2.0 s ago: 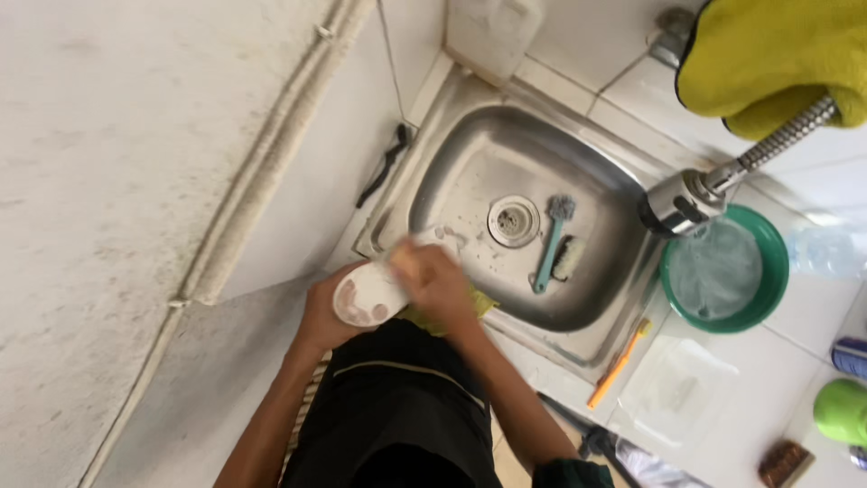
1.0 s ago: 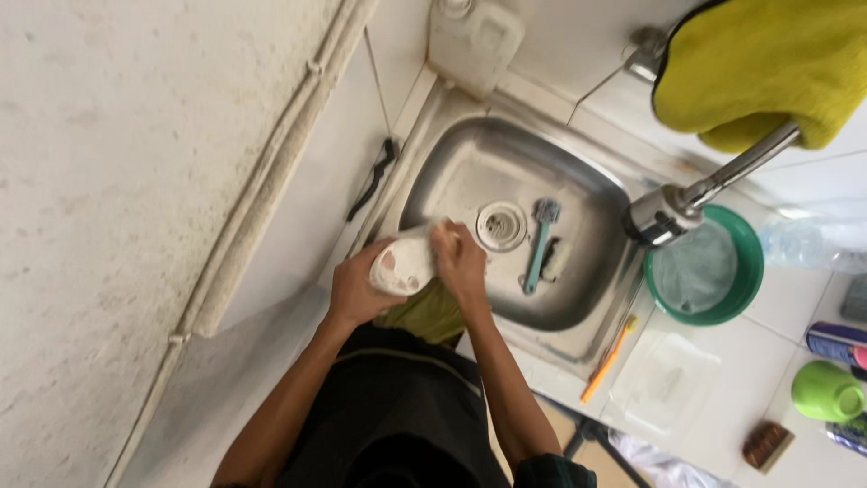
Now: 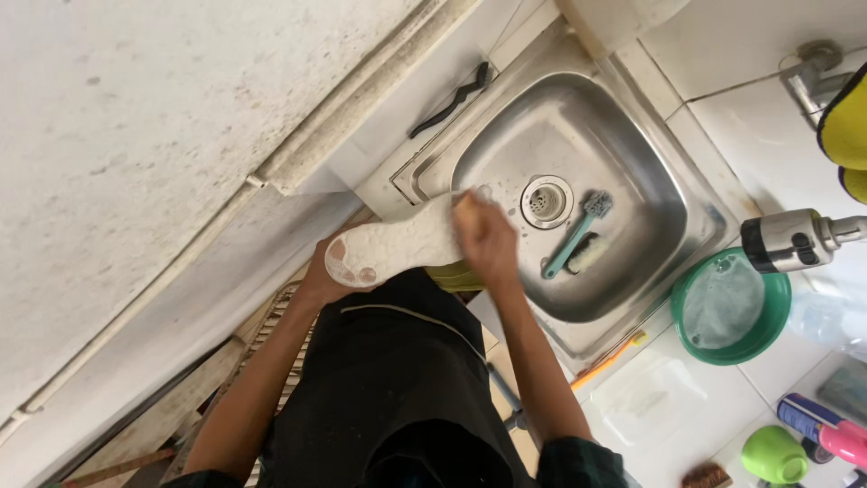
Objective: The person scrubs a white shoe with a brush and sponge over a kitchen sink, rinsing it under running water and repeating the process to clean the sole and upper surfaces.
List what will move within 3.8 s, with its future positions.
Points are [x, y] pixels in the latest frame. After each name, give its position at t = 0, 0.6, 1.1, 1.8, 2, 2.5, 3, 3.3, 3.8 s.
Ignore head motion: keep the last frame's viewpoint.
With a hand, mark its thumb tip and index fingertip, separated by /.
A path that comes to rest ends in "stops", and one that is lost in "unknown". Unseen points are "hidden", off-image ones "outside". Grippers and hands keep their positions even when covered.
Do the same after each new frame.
white shoe: [400, 243] [415, 234] [404, 240] [497, 169] [507, 197] [474, 196] [505, 206] [576, 256] [578, 237]
light wooden scrub brush: [467, 213] [374, 238] [479, 200] [474, 188] [534, 197] [532, 220] [532, 220] [532, 220] hidden
thin black brush: [452, 102] [452, 102] [452, 102] [452, 102] [452, 102] [453, 100] [610, 141] [727, 295] [706, 302]
left hand: [386, 293]/[373, 231] [390, 295]/[377, 237] [391, 288]/[372, 230] [493, 214]/[492, 186] [492, 234]/[511, 181] [473, 235]/[477, 172] [474, 239]/[508, 187] [537, 270]/[590, 250] [548, 249]/[590, 225]
right hand: [450, 225]/[456, 210] [367, 259]/[374, 223] [463, 222]/[472, 217] [473, 195]/[493, 185] [552, 180]/[547, 184] [451, 105]/[465, 140] [601, 162]/[603, 156] [719, 313]/[702, 319] [695, 328]/[694, 335]

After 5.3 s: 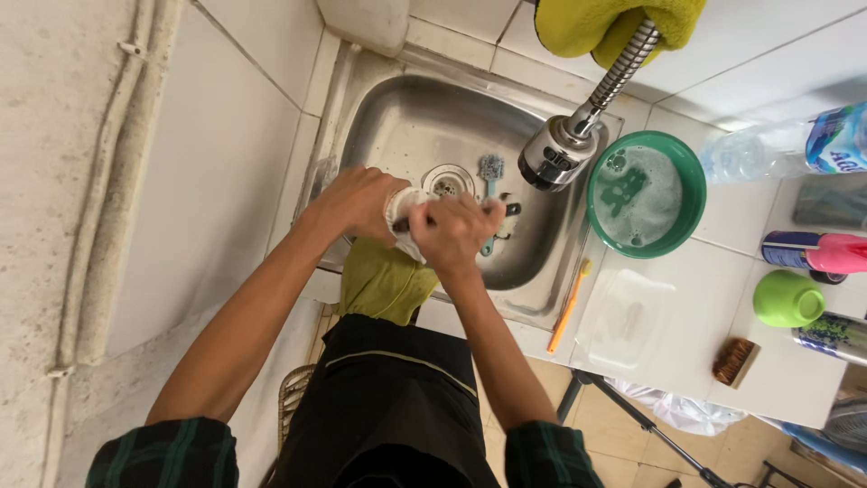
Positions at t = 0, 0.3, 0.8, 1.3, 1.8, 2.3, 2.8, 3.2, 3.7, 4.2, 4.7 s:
white shoe: [405, 218] [400, 221] [392, 218] [396, 226] [401, 231] [386, 217] [376, 209] [376, 218] [371, 220] [380, 230] [373, 229]
thin black brush: [458, 217] [448, 221] [408, 231] [446, 199] [439, 195] [439, 167] [389, 228] [398, 230] [401, 206] [398, 244] [418, 224]
left hand: [392, 249]/[387, 224] [393, 254]/[388, 226] [387, 252]/[382, 223] [378, 250]/[382, 221] [377, 256]/[384, 229] [367, 253]/[379, 211] [381, 244]/[365, 206] [379, 251]/[365, 209] [379, 254]/[365, 210] [377, 266]/[371, 219] [364, 265]/[364, 213]
right hand: [435, 209]/[428, 226] [430, 210]/[424, 233] [431, 219]/[424, 241] [432, 191]/[433, 212] [428, 188]/[433, 213] [449, 149]/[444, 187] [393, 244]/[387, 234] [396, 245]/[388, 231] [399, 210]/[393, 190] [402, 258]/[398, 249] [414, 228]/[413, 219]

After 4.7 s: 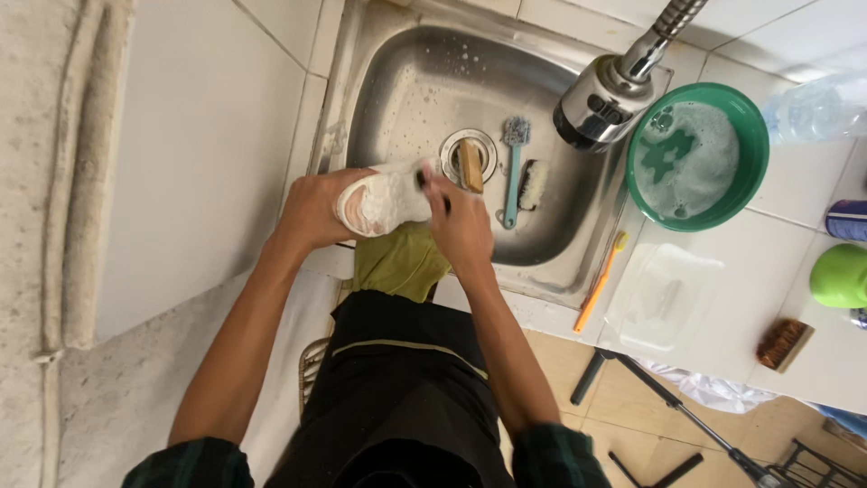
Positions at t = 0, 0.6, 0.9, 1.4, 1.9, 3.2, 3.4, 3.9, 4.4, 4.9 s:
white shoe: [386, 198] [377, 201] [384, 200] [384, 202] [383, 204] [362, 268] stops
thin black brush: [433, 192] [417, 217] [413, 221] [438, 184] [425, 224] [421, 269] [389, 241] [415, 255] [392, 240] [424, 261]
left hand: [376, 237]/[375, 181] [368, 242]/[364, 184] [372, 245]/[367, 185] [372, 244]/[371, 185] [373, 241]/[368, 188] [368, 327]/[335, 275] [373, 321]/[340, 271] [376, 322]/[337, 278] stops
right hand: [430, 197]/[429, 187] [414, 224]/[413, 207] [414, 232]/[415, 220] [435, 191]/[430, 178] [424, 234]/[425, 227] [428, 287]/[421, 273] [392, 255]/[384, 236] [432, 264]/[415, 248] [407, 253]/[388, 235] [435, 270]/[424, 256]

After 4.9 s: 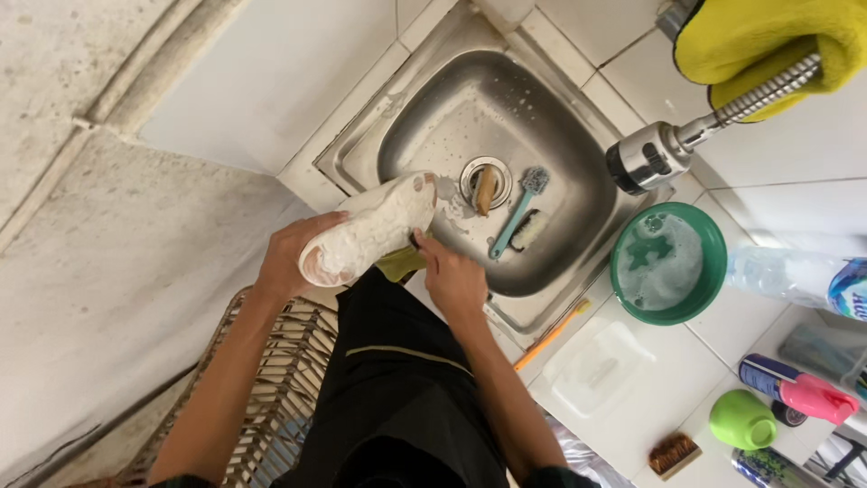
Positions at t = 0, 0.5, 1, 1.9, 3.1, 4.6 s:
thin black brush: [419, 245] [410, 204] [406, 204] [433, 246] [435, 239] [447, 231]
left hand: [356, 273]/[346, 224] [356, 277]/[344, 225] [348, 282]/[339, 229] [343, 287]/[334, 235] [327, 281]/[332, 229] [333, 289]/[337, 230]
right hand: [425, 258]/[419, 242] [410, 208]/[404, 191] [404, 212]/[398, 195] [428, 257]/[425, 243] [440, 252]/[435, 239] [450, 244]/[446, 231]

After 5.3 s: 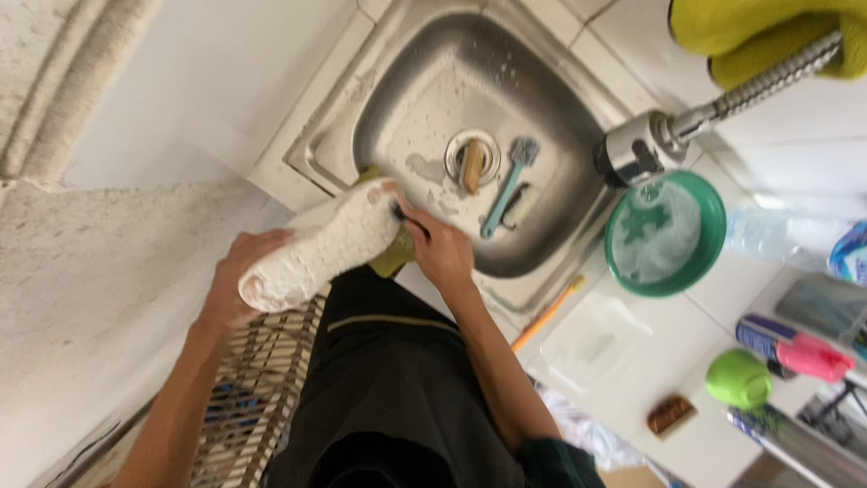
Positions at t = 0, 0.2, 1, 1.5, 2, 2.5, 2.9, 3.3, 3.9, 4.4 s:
thin black brush: [412, 222] [410, 197] [402, 187] [422, 200] [409, 181] [403, 179] [422, 208] [412, 207] [412, 218] [427, 202]
left hand: [281, 307]/[290, 247] [280, 319]/[292, 249] [309, 294]/[287, 244] [291, 315]/[290, 257] [298, 314]/[297, 258] [289, 310]/[293, 254] [303, 302]/[289, 248] stops
right hand: [408, 232]/[404, 218] [403, 206]/[400, 192] [400, 201]/[390, 181] [415, 212]/[410, 193] [404, 190]/[397, 171] [391, 190]/[385, 173] [411, 218]/[408, 204] [395, 216]/[389, 203] [406, 226]/[401, 213] [422, 213]/[417, 197]

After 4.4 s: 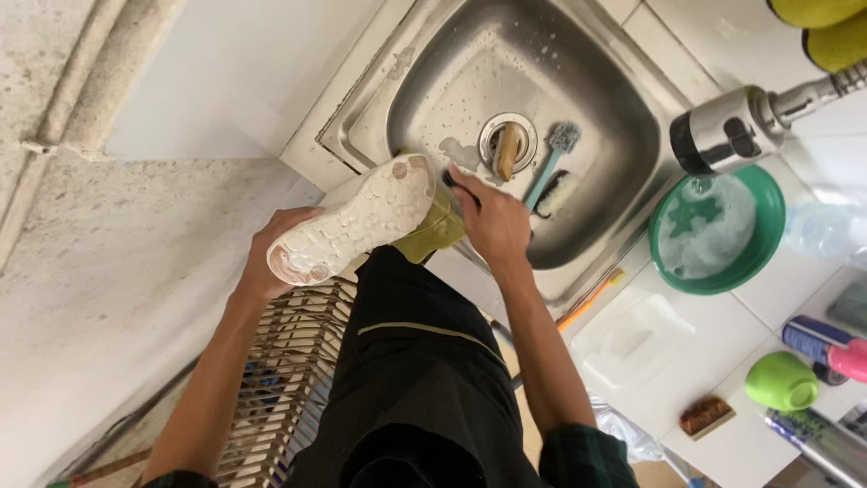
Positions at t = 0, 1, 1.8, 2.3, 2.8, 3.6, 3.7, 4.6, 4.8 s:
white shoe: [354, 221] [355, 233] [326, 199] [329, 199] [370, 218] [396, 235] [403, 233] [402, 236] [411, 232]
thin black brush: [461, 188] [405, 197] [439, 139] [435, 152] [466, 173] [460, 221] [482, 207] [434, 219] [479, 182]
left hand: [331, 282]/[314, 222] [313, 303]/[329, 246] [306, 237]/[300, 209] [310, 227]/[312, 206] [368, 284]/[343, 213] [403, 281]/[380, 245] [413, 279]/[390, 243] [407, 264]/[396, 224] [410, 277]/[401, 226]
right hand: [456, 200]/[451, 182] [406, 208]/[396, 193] [434, 144]/[425, 126] [419, 156]/[411, 141] [470, 163]/[465, 194] [443, 208]/[451, 229] [473, 194]/[470, 228] [454, 209]/[461, 229] [451, 184]/[454, 208]

